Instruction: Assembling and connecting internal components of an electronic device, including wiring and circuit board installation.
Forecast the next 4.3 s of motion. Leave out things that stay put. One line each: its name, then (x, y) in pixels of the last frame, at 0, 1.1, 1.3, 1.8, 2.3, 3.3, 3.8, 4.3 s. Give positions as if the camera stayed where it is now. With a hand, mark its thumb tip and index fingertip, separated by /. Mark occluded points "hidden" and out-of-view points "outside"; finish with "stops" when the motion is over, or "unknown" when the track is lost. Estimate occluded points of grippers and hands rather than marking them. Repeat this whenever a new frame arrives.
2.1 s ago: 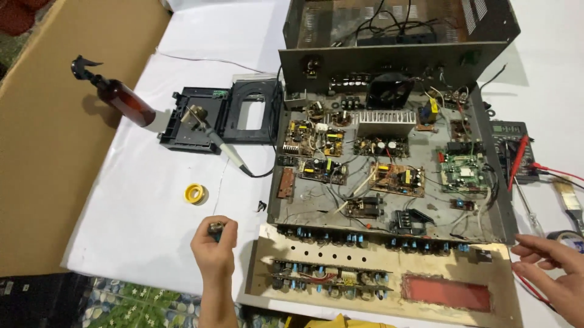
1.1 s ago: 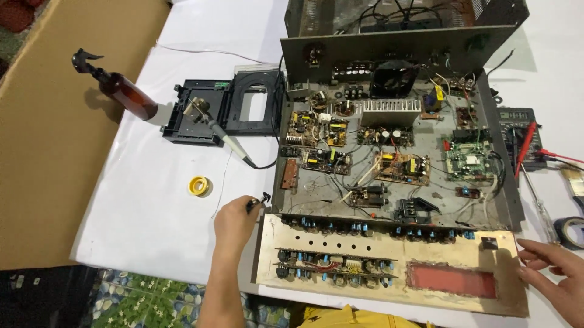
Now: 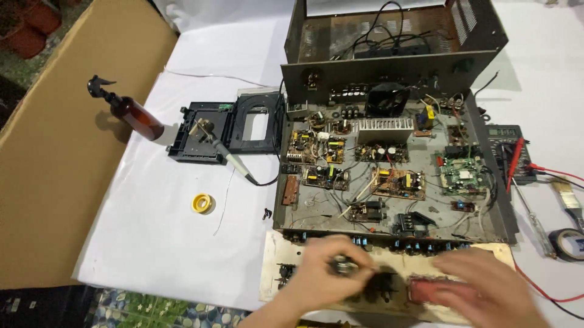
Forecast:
small dark lighter: (342, 265) (394, 220) (394, 176) (387, 163) (382, 154) (382, 162) (383, 164) (379, 156)
small thin black plastic piece: hidden (416, 221) (433, 184) (422, 154) (394, 146) (394, 156) (394, 160) hidden
left hand: (369, 271)/(371, 268) (413, 227)/(413, 220) (402, 190)/(395, 178) (407, 149)/(396, 165) (379, 148)/(373, 158) (374, 155)/(371, 173) (373, 155)/(371, 174) (385, 150)/(380, 160)
right hand: (439, 291)/(436, 259) (417, 220)/(418, 221) (437, 183)/(437, 184) (428, 155)/(425, 155) (403, 145)/(401, 142) (402, 157)/(400, 155) (403, 157)/(401, 157) (410, 165)/(410, 165)

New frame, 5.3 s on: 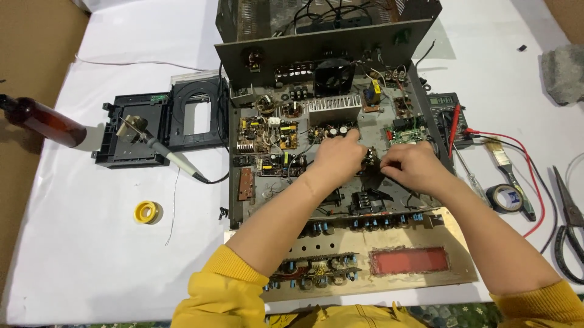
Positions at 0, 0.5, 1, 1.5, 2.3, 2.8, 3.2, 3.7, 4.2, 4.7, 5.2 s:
small dark lighter: hidden hidden hidden hidden hidden (350, 135) (351, 138) (355, 147) (359, 155) stops
small thin black plastic piece: hidden hidden hidden (376, 141) (366, 130) (363, 132) (365, 135) hidden hidden hidden hidden
left hand: (357, 162)/(356, 156) (356, 163)/(353, 158) (359, 167)/(356, 155) (359, 123)/(346, 135) (344, 128)/(345, 152) (342, 127)/(343, 152) (344, 127)/(344, 156) (366, 157)/(353, 141) (362, 166)/(358, 151) stops
right hand: (382, 168)/(384, 167) (385, 170)/(388, 171) (385, 170)/(388, 169) (383, 139)/(383, 138) (373, 128)/(373, 125) (372, 131)/(371, 127) (372, 133)/(371, 129) (382, 139)/(380, 137) (379, 142)/(380, 141) stops

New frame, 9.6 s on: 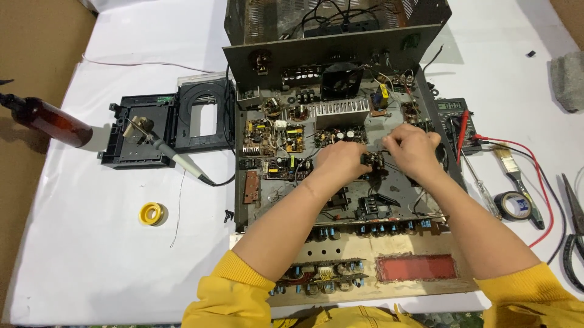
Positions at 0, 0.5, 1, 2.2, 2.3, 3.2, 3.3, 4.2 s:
small dark lighter: (365, 159) (365, 158) (352, 131) (355, 138) stops
small thin black plastic piece: hidden hidden hidden (370, 131) (367, 133) (379, 136) (384, 135) hidden
left hand: (366, 172)/(364, 156) (368, 171)/(363, 156) (377, 125)/(353, 128) (346, 130)/(348, 154) (345, 132)/(346, 155) (351, 129)/(350, 151) (354, 125)/(350, 142) (372, 137)/(355, 131)
right hand: (388, 137)/(386, 143) (416, 132)/(412, 137) (406, 131)/(408, 131) (377, 131)/(376, 131) (377, 132)/(374, 132) (388, 134)/(386, 139) (391, 134)/(390, 137) (371, 133)/(372, 136)

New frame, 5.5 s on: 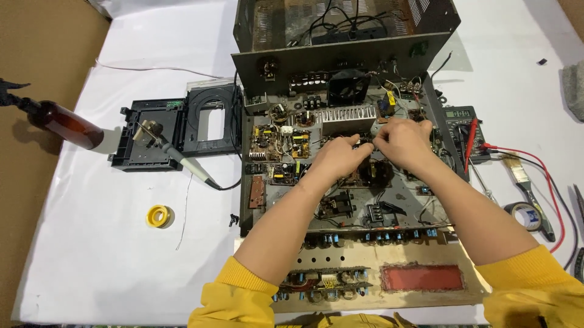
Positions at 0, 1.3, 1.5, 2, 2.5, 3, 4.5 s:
left hand: (377, 146)/(359, 138) (360, 138)/(351, 144) (357, 142)/(353, 147) (363, 141)/(352, 146) (367, 135)/(349, 144) (351, 141)/(354, 160) (381, 124)/(354, 117)
right hand: (379, 137)/(380, 143) (380, 134)/(377, 135) (378, 135)/(376, 135) (378, 135)/(376, 136) (379, 137)/(376, 138) (380, 138)/(376, 138) (383, 120)/(378, 118)

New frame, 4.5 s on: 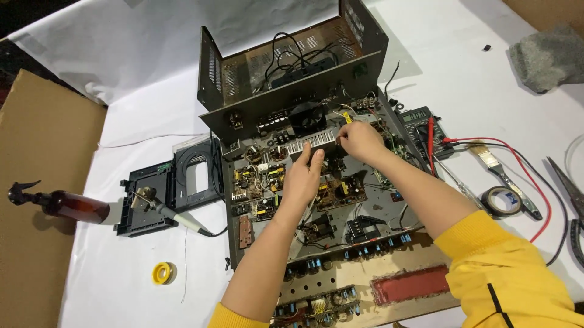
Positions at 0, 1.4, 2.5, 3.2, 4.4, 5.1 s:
left hand: (323, 149)/(308, 145) (282, 149)/(287, 159) (255, 169)/(268, 178) (251, 174)/(264, 186) (267, 184)/(280, 197) (271, 178)/(276, 188)
right hand: (343, 139)/(340, 138) (326, 160)/(330, 167) (284, 165)/(284, 166) (285, 165)/(284, 164) (287, 169)/(286, 167) (286, 169)/(288, 169)

